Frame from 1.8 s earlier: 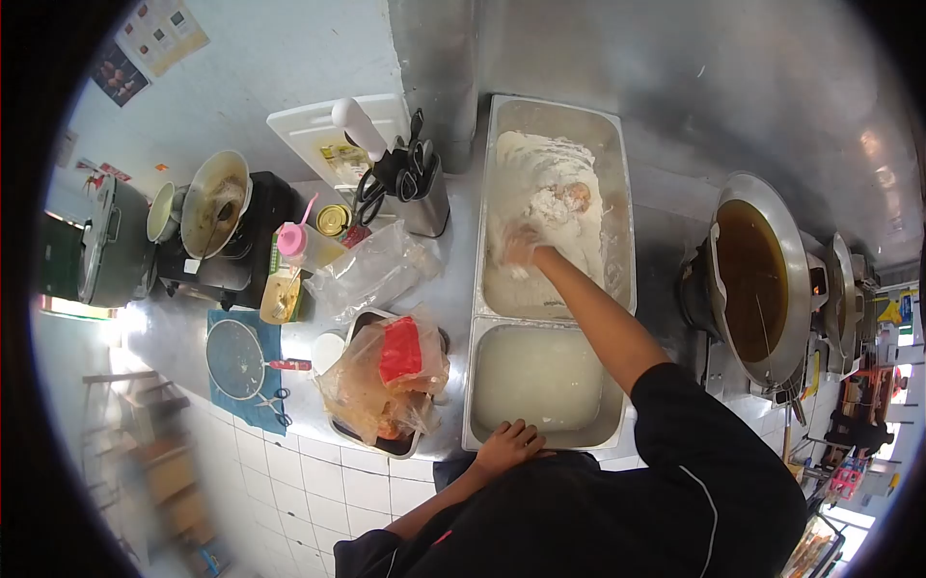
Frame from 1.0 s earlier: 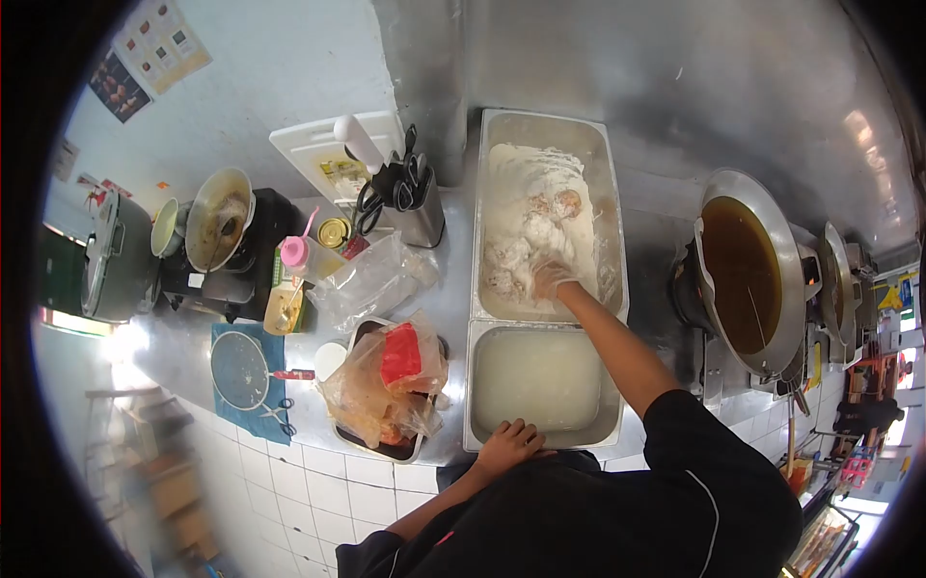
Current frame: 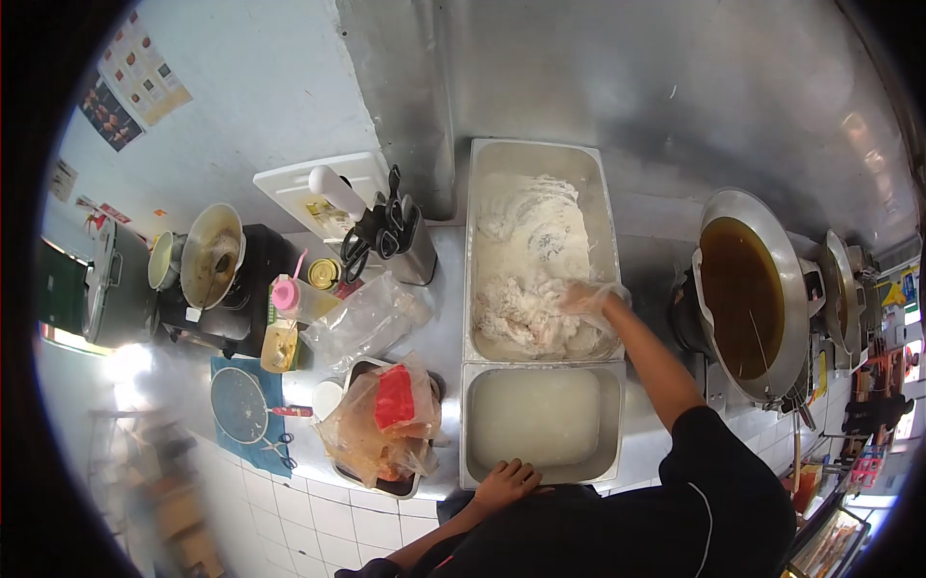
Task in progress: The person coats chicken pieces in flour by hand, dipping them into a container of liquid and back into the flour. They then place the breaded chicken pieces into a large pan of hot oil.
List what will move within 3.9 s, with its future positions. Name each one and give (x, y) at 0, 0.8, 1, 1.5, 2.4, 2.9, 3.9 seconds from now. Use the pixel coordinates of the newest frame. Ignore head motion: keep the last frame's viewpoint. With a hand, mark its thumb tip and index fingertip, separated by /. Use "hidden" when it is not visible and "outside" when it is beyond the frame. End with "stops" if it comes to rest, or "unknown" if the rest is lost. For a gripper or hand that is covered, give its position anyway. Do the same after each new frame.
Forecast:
flour-coated chicken pieces: (532, 309) (532, 313) (537, 293) (517, 297) (524, 290) (516, 290) (522, 325)
left hand: (546, 485)/(532, 476) (548, 488)/(532, 478) (548, 488)/(533, 479) (548, 488)/(533, 478) (547, 489)/(532, 479) (549, 493)/(532, 483) (527, 482)/(534, 474)
right hand: (548, 307)/(540, 292) (559, 288)/(545, 294) (569, 271)/(555, 267) (515, 335)/(515, 338) (529, 348)/(536, 331) (521, 332)/(532, 315) (517, 301)/(523, 280)

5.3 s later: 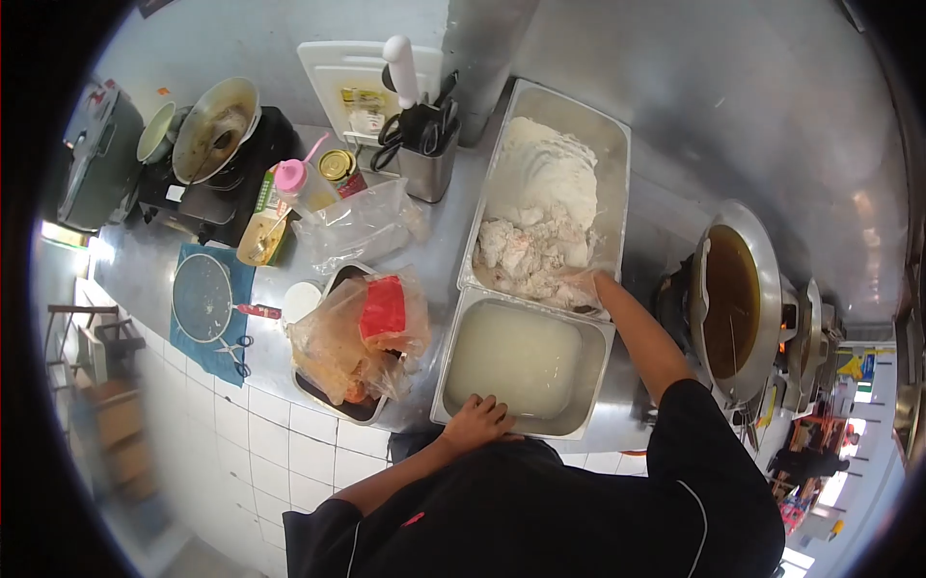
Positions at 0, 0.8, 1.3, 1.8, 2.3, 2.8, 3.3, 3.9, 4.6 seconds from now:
flour-coated chicken pieces: (532, 254) (528, 246) (530, 220) (521, 238) (529, 242) (519, 241) (532, 232) (534, 224) (540, 223)
right hand: (551, 268)/(553, 267) (503, 278)/(498, 279) (554, 193)/(534, 189) (512, 235)/(519, 223) (527, 299)/(539, 293) (505, 285)/(509, 271) (496, 286)/(496, 273) (512, 256)/(521, 242) (483, 272)/(495, 271)

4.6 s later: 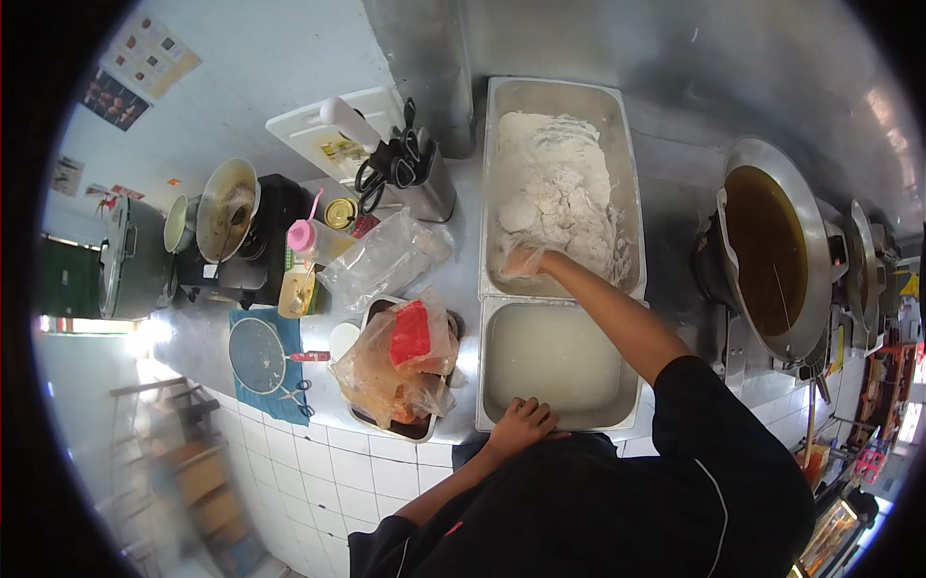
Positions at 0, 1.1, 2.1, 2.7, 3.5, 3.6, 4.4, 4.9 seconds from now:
flour-coated chicken pieces: (553, 214) (551, 217) (550, 211) (540, 228) (547, 236) (545, 235) (549, 233) (562, 238)
right hand: (508, 276)/(521, 272) (513, 267)/(514, 256) (522, 238)/(531, 218) (536, 229)/(539, 217) (530, 294)/(539, 291) (531, 292)/(541, 287) (520, 284)/(527, 281) (581, 269)/(585, 268)

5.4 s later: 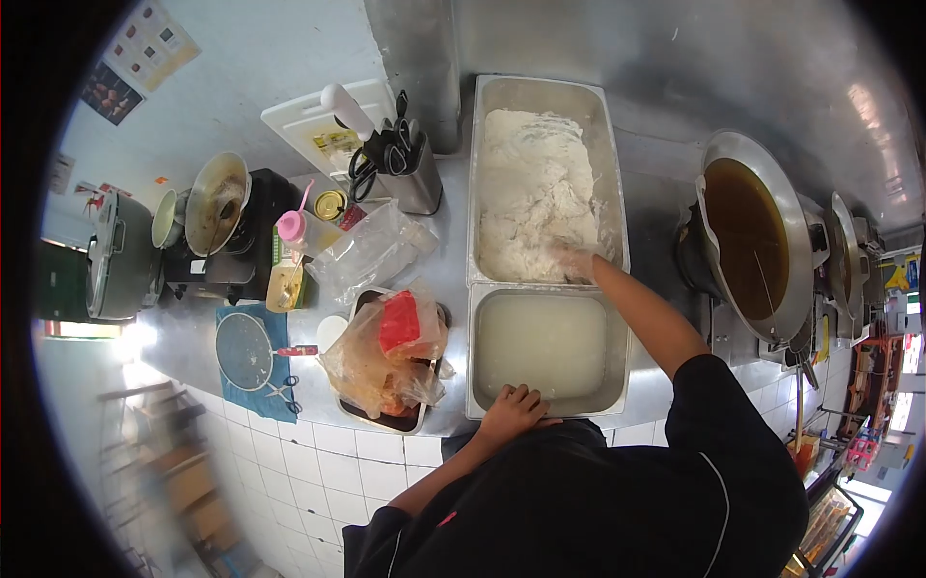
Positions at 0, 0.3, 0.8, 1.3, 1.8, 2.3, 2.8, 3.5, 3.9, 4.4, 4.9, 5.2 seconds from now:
flour-coated chicken pieces: (544, 231) (546, 229) (548, 227) (547, 234) (532, 229) (537, 230) (530, 233) (521, 223) (535, 239) (520, 233) (532, 245) (532, 245)
left hand: (557, 420)/(540, 406) (556, 419)/(539, 406) (556, 419)/(539, 406) (557, 419)/(540, 406) (554, 419)/(538, 406) (555, 420)/(539, 407) (555, 420)/(539, 406) (550, 416)/(542, 404) (555, 418)/(541, 405) (534, 418)/(543, 405) (530, 420)/(547, 408) (529, 432)/(545, 416)
right hand: (545, 261)/(544, 262) (541, 271)/(545, 271) (575, 260)/(578, 255) (534, 256)/(532, 253) (509, 281)/(516, 266) (540, 238)/(536, 220) (555, 276)/(562, 269) (539, 185)/(548, 176) (570, 217)/(567, 209) (486, 182)/(496, 183) (542, 141)/(542, 137) (492, 148)/(493, 144)

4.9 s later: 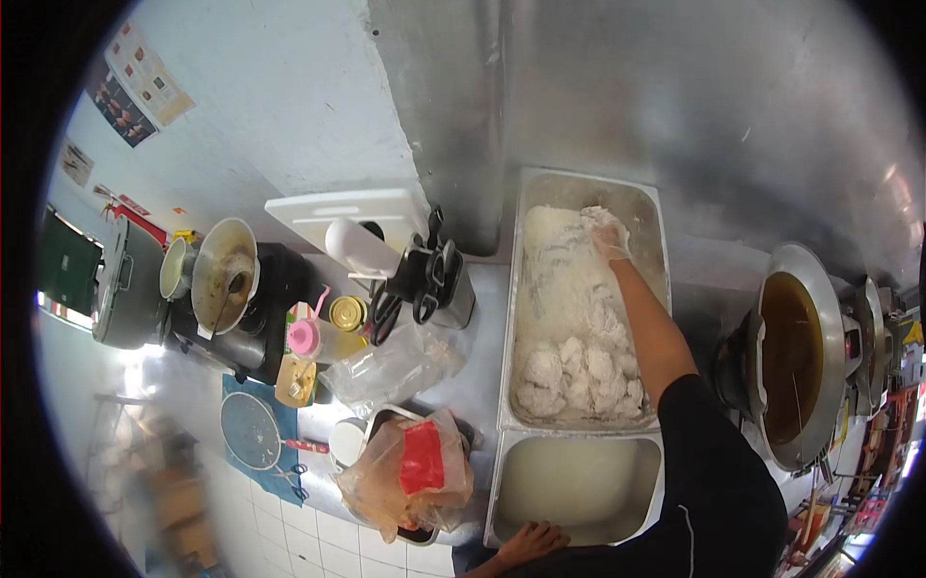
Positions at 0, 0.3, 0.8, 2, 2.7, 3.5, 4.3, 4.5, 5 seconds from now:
flour-coated chicken pieces: (576, 381) (576, 381) (565, 381) (578, 377) (576, 376) (571, 357) (575, 338) (574, 364) (567, 354)
left hand: (547, 544)/(565, 534) (543, 549)/(562, 536) (566, 549)/(563, 538) stops
right hand: (585, 239)/(584, 234) (530, 244)/(531, 239) (523, 358)/(527, 349) (613, 329)/(609, 321) (581, 347)/(558, 343) (529, 369)/(516, 372) (584, 313)/(590, 301) (580, 363)/(586, 348) (601, 304)/(613, 302)

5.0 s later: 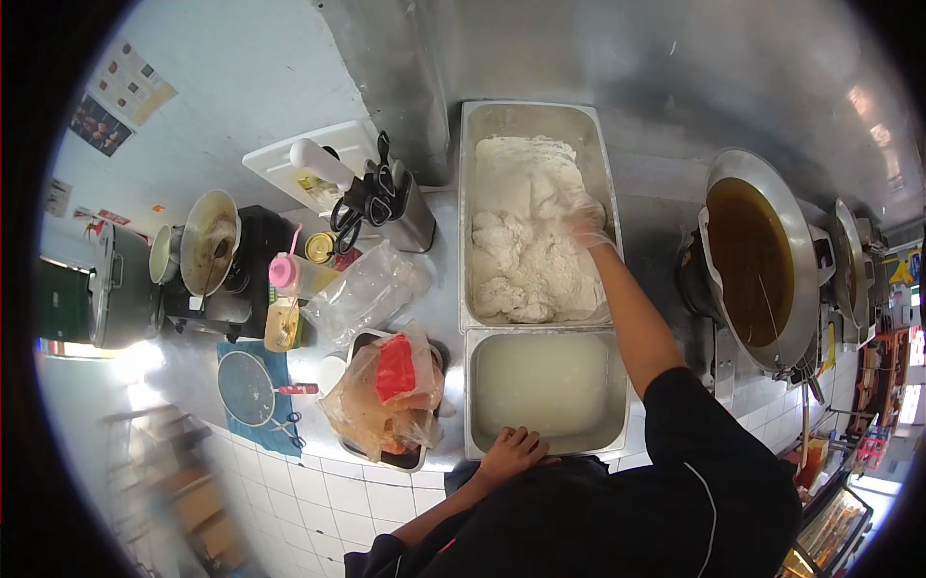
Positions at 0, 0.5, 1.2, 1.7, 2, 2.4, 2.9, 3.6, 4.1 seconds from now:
flour-coated chicken pieces: (524, 263) (525, 265) (522, 248) (519, 239) (523, 217) (532, 230) (531, 243) (534, 239) (524, 259)
right hand: (555, 217)/(567, 217) (549, 312)/(546, 299) (565, 311)/(572, 312) (503, 239)/(487, 237) (512, 186)/(515, 187) (522, 285)/(525, 271) (538, 222)/(551, 203) (558, 188)/(566, 178) (520, 263)/(516, 249)

